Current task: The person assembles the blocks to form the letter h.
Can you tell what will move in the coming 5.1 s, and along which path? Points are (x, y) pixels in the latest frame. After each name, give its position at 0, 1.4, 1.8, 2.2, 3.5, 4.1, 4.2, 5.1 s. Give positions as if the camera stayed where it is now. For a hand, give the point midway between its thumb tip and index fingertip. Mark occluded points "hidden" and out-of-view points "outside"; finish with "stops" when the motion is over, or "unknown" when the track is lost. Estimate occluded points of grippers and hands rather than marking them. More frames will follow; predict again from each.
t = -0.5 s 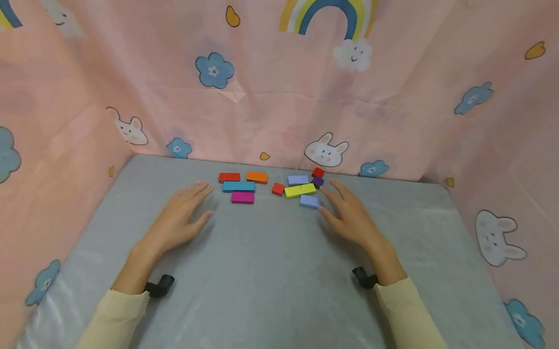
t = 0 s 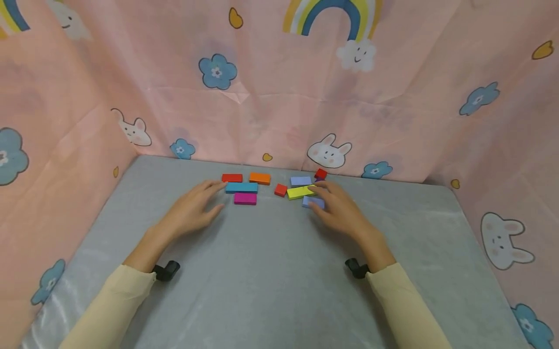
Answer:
long cyan block: (242, 188) (244, 188) (243, 190) (244, 191) (215, 219) (207, 252) (206, 258) (213, 287)
left hand: (234, 195) (249, 189) (250, 190) (251, 191) (221, 220) (215, 249) (215, 254) (221, 286)
right hand: (315, 197) (302, 196) stops

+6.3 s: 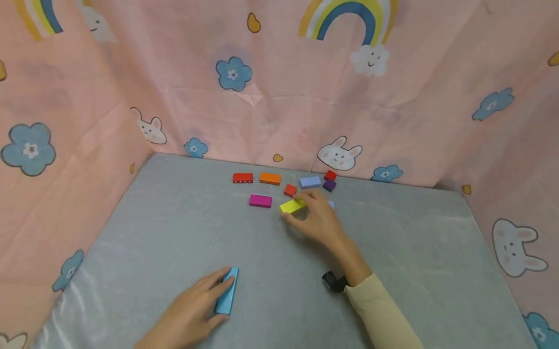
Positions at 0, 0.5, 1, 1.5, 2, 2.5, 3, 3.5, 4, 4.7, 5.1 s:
long yellow block: (293, 206) (279, 218) (263, 231) (246, 242) (241, 247) stops
left hand: (242, 295) (244, 295) (246, 296) (247, 297) (246, 297) (246, 298) (246, 298) (247, 298) (249, 288) (251, 272) (248, 272)
right hand: (296, 208) (282, 219) (267, 231) (251, 244) (245, 250) (246, 246) (247, 247) (247, 248) (247, 246) (266, 227) (265, 225)

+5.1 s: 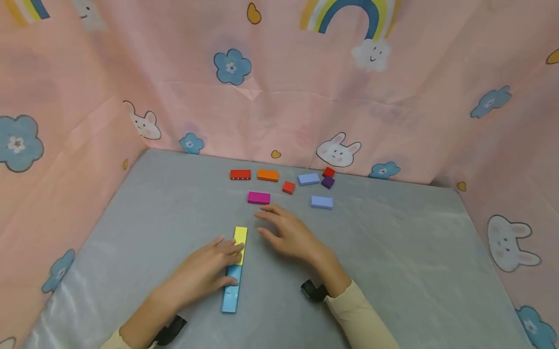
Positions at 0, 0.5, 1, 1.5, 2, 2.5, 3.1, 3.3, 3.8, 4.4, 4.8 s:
magenta block: (259, 198) (259, 198) (259, 198) (257, 197) (254, 202) (258, 205) (258, 205) (258, 206) (248, 210) (243, 217) (244, 217)
right hand: (264, 222) (268, 213) (268, 202) (260, 195) (256, 202) (259, 205) (262, 206) (263, 205) (253, 210) (248, 217) (249, 216)

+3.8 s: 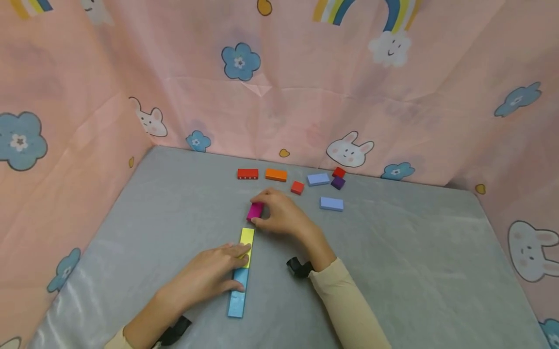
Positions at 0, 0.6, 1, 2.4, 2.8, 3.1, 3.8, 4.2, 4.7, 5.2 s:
right hand: (260, 212) (255, 219) (257, 217) (255, 220) (255, 208) (255, 193) (244, 176) (242, 180) (251, 180) (254, 184)

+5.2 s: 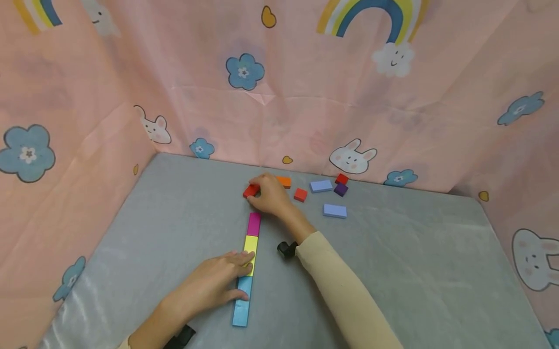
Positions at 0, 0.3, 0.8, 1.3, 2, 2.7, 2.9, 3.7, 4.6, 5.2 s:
red rectangular block: (252, 191) (253, 197) (258, 203) stops
lavender blue block: (335, 210) (335, 210) (335, 210) (335, 210) (335, 210) (335, 210) (335, 210) (335, 210) (330, 213) (326, 218)
right hand: (257, 190) (259, 196) (265, 202) (264, 204) (263, 204) (262, 204) (263, 204) (301, 201) (331, 212) (329, 217)

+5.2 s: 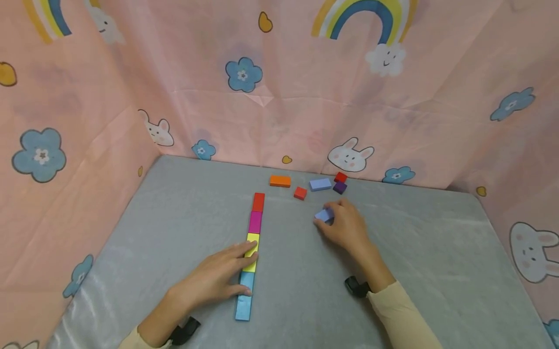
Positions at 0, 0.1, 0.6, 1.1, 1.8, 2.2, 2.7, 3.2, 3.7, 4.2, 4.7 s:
lavender blue block: (325, 215) (324, 216) (318, 224) (310, 247) (307, 280) (309, 292) (308, 302) (310, 305) stops
right hand: (329, 215) (328, 215) (322, 223) (311, 246) (309, 280) (310, 290) (310, 299) (310, 301) (313, 304) stops

